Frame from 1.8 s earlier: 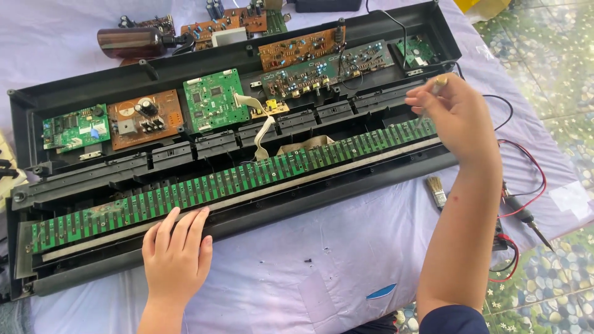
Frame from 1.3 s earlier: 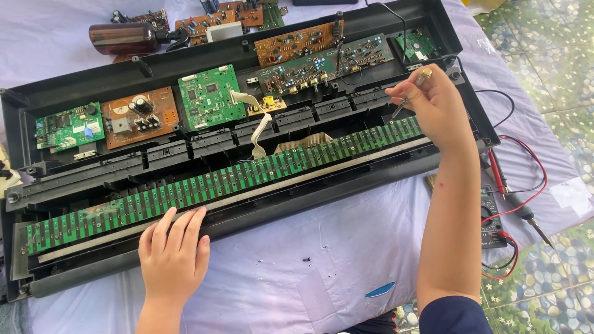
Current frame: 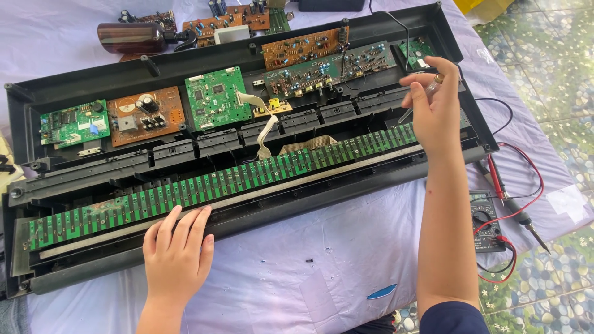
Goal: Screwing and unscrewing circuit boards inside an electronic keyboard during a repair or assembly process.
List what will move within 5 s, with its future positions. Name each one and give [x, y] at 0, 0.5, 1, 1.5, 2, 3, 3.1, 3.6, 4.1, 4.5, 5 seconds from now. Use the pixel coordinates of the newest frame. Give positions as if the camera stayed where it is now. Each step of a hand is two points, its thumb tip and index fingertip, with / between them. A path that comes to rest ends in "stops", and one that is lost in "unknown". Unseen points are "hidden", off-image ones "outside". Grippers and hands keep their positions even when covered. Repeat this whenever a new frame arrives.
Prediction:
small screwdriver with clear handle and gold cap: [424, 96] [415, 94] [413, 109] [414, 112] [425, 106] [414, 116] [413, 117] [411, 120] [409, 123] [406, 125] [402, 127]
right hand: [416, 84]/[423, 66] [426, 78]/[416, 98] [447, 65]/[424, 85] [447, 60]/[444, 91] [448, 99]/[452, 98] [448, 111]/[431, 113] [439, 113]/[434, 116] [438, 103]/[434, 114] [411, 123]/[433, 126] [445, 109]/[429, 122] [398, 130]/[419, 129]

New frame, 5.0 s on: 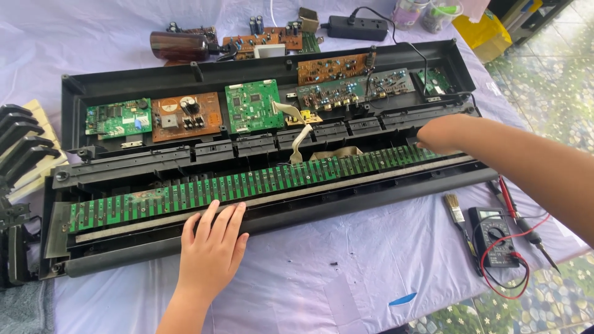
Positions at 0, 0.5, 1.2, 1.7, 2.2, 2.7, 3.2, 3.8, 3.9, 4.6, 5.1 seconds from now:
small screwdriver with clear handle and gold cap: [422, 145] [443, 127] [451, 130] [453, 132] [456, 133] [451, 130] [448, 123] [454, 126] [454, 129] [438, 125] [429, 141]
right hand: [418, 146]/[438, 148] [445, 140]/[430, 143] [457, 139]/[422, 138] [456, 142]/[426, 142] [456, 140]/[446, 149] [463, 140]/[450, 150] [450, 132]/[449, 145] [424, 139]/[442, 140] [426, 139]/[443, 142] [449, 135]/[437, 145] [428, 140]/[439, 143]

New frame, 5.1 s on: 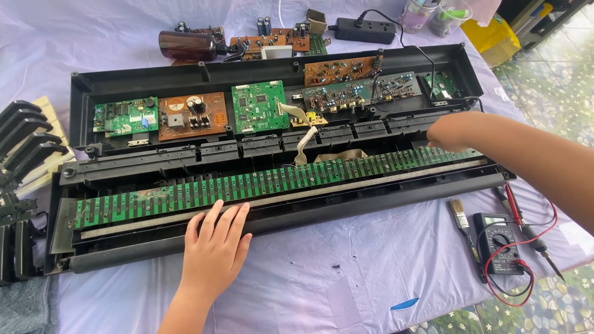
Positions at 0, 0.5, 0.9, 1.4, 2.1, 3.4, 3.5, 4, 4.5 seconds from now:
small screwdriver with clear handle and gold cap: [434, 146] [444, 128] [454, 123] [450, 128] [444, 128] [448, 120] [447, 120] [459, 121] [462, 124]
left hand: [247, 233]/[246, 206] [247, 232]/[245, 205] [246, 233]/[245, 206] [247, 232]/[245, 205] [249, 230]/[246, 206] [463, 109]/[480, 102] [463, 109]/[476, 104] [473, 119]/[486, 103] [474, 117]/[497, 109]
right hand: [434, 145]/[445, 148] [453, 140]/[442, 149] [437, 141]/[442, 142] [451, 137]/[445, 147] [450, 139]/[440, 147] [437, 128]/[442, 125] [438, 127]/[440, 126] [445, 131]/[441, 131] [445, 134]/[442, 133]

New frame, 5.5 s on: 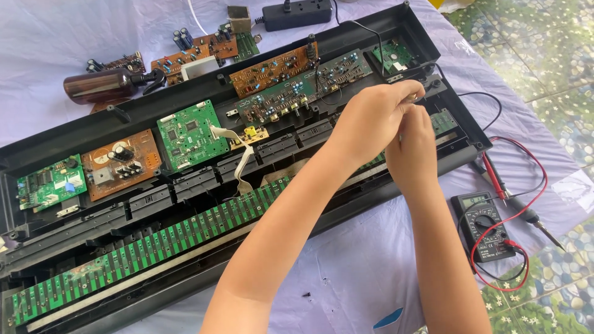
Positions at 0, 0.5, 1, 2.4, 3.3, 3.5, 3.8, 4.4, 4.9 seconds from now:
left hand: [408, 105]/[420, 92] [410, 109]/[412, 98] [401, 115]/[425, 100] [412, 114]/[424, 99] [419, 108]/[419, 97] [415, 106]/[417, 91] [408, 104]/[419, 87] [412, 111]/[414, 96] [413, 109]/[409, 95]
right hand: [394, 117]/[391, 117] [396, 120]/[397, 128] [400, 125]/[400, 128] [394, 128]/[394, 127] [387, 132]/[392, 121] [389, 131]/[387, 122] [390, 132]/[384, 129] [388, 140]/[385, 130] [383, 137]/[387, 123]

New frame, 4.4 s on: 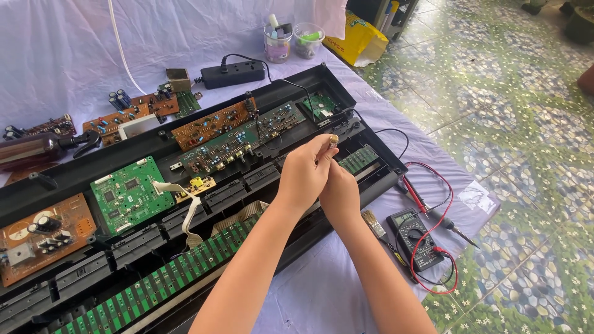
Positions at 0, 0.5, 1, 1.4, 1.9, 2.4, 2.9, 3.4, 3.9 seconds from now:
small screwdriver with clear handle and gold cap: [328, 151] [324, 149] [326, 150] [326, 152] [326, 152] [326, 154] [320, 148] [269, 148] [258, 137]
left hand: [335, 150]/[335, 138] [336, 149]/[331, 138] [334, 149]/[329, 136] [327, 151]/[334, 140] [328, 150]/[331, 142] [335, 152]/[330, 149] [331, 150]/[322, 153] [255, 113]/[255, 123] [236, 126]/[242, 135]
right hand: [324, 176]/[320, 167] [320, 174]/[321, 161] [321, 169]/[321, 166] [317, 168]/[317, 163] [319, 170]/[321, 167] [323, 173]/[324, 148] [320, 170]/[328, 152] [317, 163]/[317, 159] [280, 134]/[283, 142]

